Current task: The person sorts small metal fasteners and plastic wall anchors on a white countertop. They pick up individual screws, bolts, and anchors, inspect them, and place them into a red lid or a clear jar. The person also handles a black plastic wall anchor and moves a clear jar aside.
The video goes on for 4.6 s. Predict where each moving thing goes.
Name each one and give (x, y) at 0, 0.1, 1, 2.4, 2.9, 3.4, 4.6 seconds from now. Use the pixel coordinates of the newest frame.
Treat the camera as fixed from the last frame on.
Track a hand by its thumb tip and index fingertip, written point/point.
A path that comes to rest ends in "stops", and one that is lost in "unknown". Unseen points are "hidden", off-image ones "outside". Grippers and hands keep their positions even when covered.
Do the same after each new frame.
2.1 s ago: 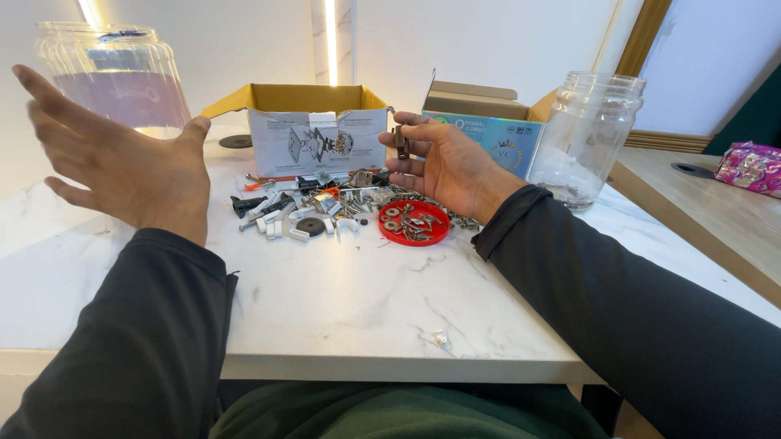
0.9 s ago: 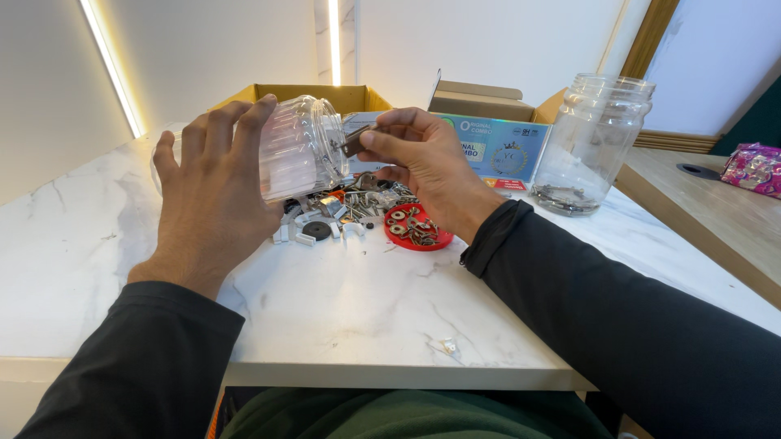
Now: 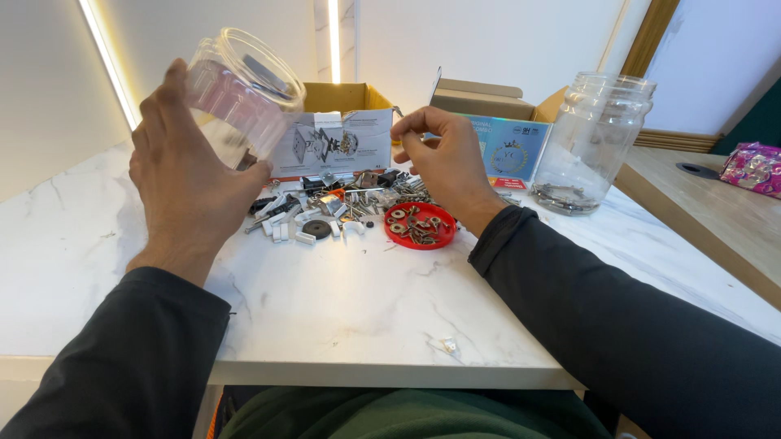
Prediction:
ribbed clear plastic jar with purple label: (232, 107) (206, 101) (171, 116) stops
dark metal latch plate: (248, 160) (232, 145) hidden hidden hidden hidden hidden
curved dark wire piece: hidden hidden hidden (367, 180) (372, 154) (383, 149) (375, 135)
left hand: (265, 167)/(174, 67) (253, 151)/(134, 63) (297, 126)/(279, 87) (355, 183)/(364, 171) (365, 160)/(367, 145) (382, 160)/(376, 141) (363, 141)/(364, 142)
right hand: (400, 131)/(392, 133) (403, 145)/(397, 144) (373, 201)/(374, 193) (377, 199)/(374, 193) (384, 167)/(386, 139) (393, 152)/(387, 140) (394, 139)/(380, 134)

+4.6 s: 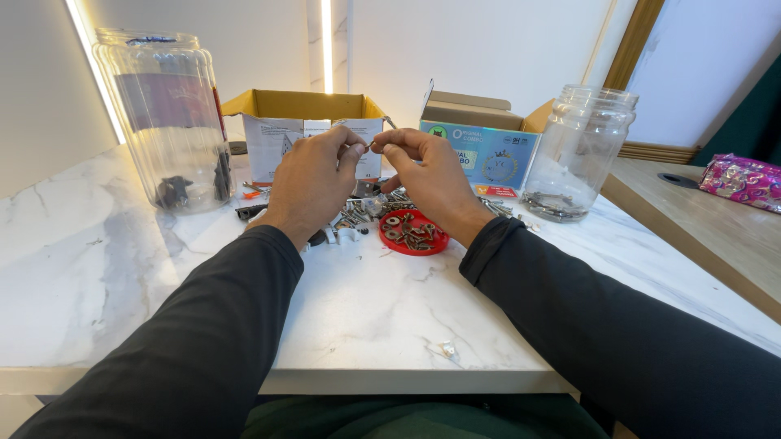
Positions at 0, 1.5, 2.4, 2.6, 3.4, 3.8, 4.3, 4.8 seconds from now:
curved dark wire piece: (369, 145) (465, 79) (493, 110) (490, 115) hidden hidden hidden (481, 104)
left hand: (357, 150)/(357, 152) (351, 154)/(349, 139) (355, 167)/(352, 151) (356, 169)/(353, 154) (360, 177)/(359, 164) (364, 182)/(367, 177) (366, 186)/(368, 181) (367, 188)/(370, 184)
right hand: (387, 149)/(373, 144) (460, 100)/(458, 102) (480, 122)/(499, 103) (474, 130)/(498, 105) (453, 148)/(474, 113) (463, 141)/(476, 119) (457, 151)/(482, 117) (447, 153)/(478, 106)

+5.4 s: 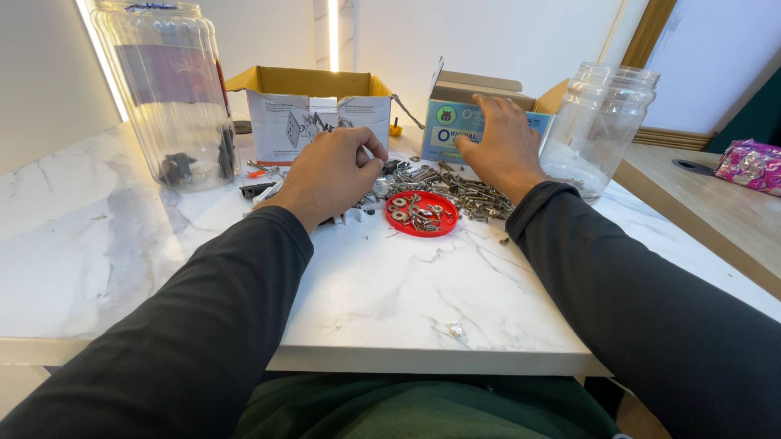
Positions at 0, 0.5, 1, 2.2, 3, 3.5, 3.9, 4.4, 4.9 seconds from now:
small metal fastener: hidden hidden hidden hidden hidden (416, 157) (405, 157) (397, 151) (393, 140)
left hand: (373, 169)/(377, 163) (371, 163)/(378, 159) (360, 169)/(362, 151) (346, 175)/(358, 165) (346, 148)/(365, 143) (353, 156)/(375, 151) (356, 162)/(378, 162) (398, 161)/(396, 145) (390, 145)/(392, 129)
right hand: (460, 142)/(478, 100) (466, 128)/(468, 106) (407, 180)/(400, 175) (437, 176)/(423, 170) (434, 171)/(422, 164) (418, 160)/(417, 143) (409, 151)/(410, 135) (407, 143)/(407, 130) (402, 138)/(401, 133)

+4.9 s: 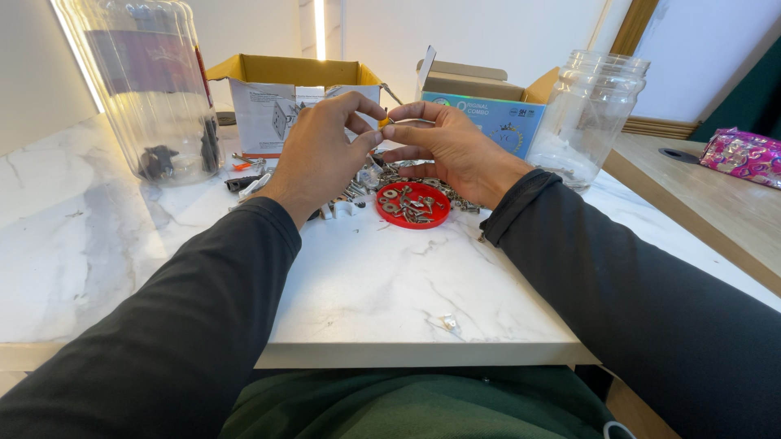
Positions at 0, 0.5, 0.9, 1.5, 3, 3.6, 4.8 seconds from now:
small metal fastener: (382, 129) (390, 124) (384, 126) (566, 2) hidden hidden hidden
left hand: (379, 134)/(381, 118) (394, 146)/(393, 113) (388, 145)/(388, 104) (434, 154)/(432, 133) (361, 138)/(355, 127) (316, 91)/(331, 98) (329, 88)/(325, 123)
right hand: (391, 127)/(390, 122) (391, 126)/(391, 122) (391, 127)/(395, 115) (561, 27)/(551, 20) (437, 48)/(436, 40) (370, 158)/(367, 151) (307, 214)/(315, 190)

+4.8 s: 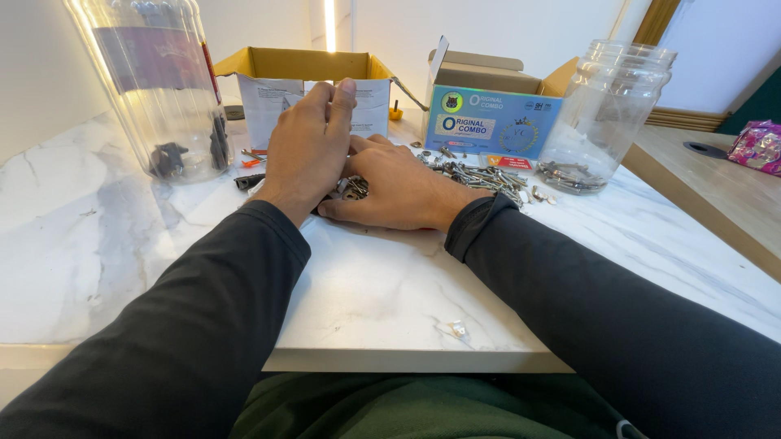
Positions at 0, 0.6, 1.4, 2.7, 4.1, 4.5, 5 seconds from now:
left hand: (348, 83)/(342, 119) (349, 77)/(355, 119) (362, 98)/(356, 115) (379, 70)/(379, 49) (371, 159)/(375, 146) (359, 149)/(377, 135) (363, 128)/(387, 108)
right hand: (324, 212)/(331, 187) (320, 216)/(330, 173) (369, 108)/(369, 123) (384, 167)/(387, 160) (404, 164)/(390, 157) (406, 163)/(390, 152) (414, 139)/(405, 109)

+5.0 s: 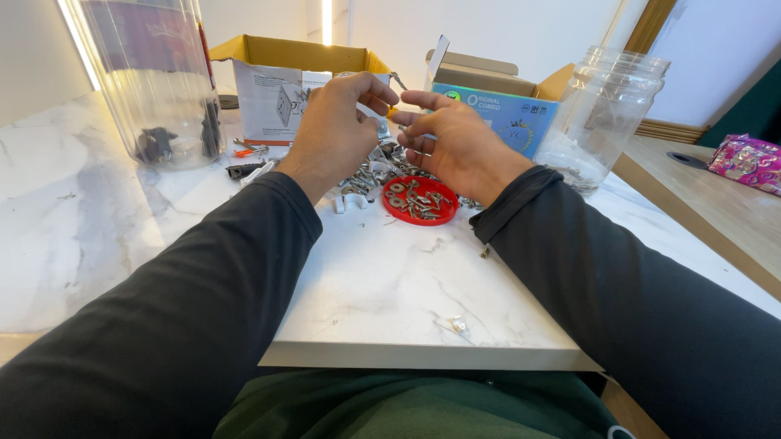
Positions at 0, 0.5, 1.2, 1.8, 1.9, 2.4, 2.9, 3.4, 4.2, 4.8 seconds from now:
small silver metal bracket: (386, 141) (385, 125) (415, 93) (499, 70) (499, 69) hidden hidden hidden hidden hidden
left hand: (362, 120)/(387, 101) (377, 113)/(391, 88) (385, 93)/(389, 78) (400, 150)/(408, 142) (400, 149)/(406, 143) (391, 149)/(389, 133) (394, 151)/(383, 150) (374, 154)/(377, 143) (404, 159)/(386, 114) (394, 133)/(393, 112)
right hand: (412, 134)/(404, 103) (392, 125)/(388, 117) (418, 95)/(432, 106) (508, 67)/(502, 78) (505, 68)/(507, 74) (486, 74)/(490, 76) (418, 162)/(432, 153) (432, 149)/(426, 140) (407, 130)/(406, 103) (401, 113)/(400, 104)

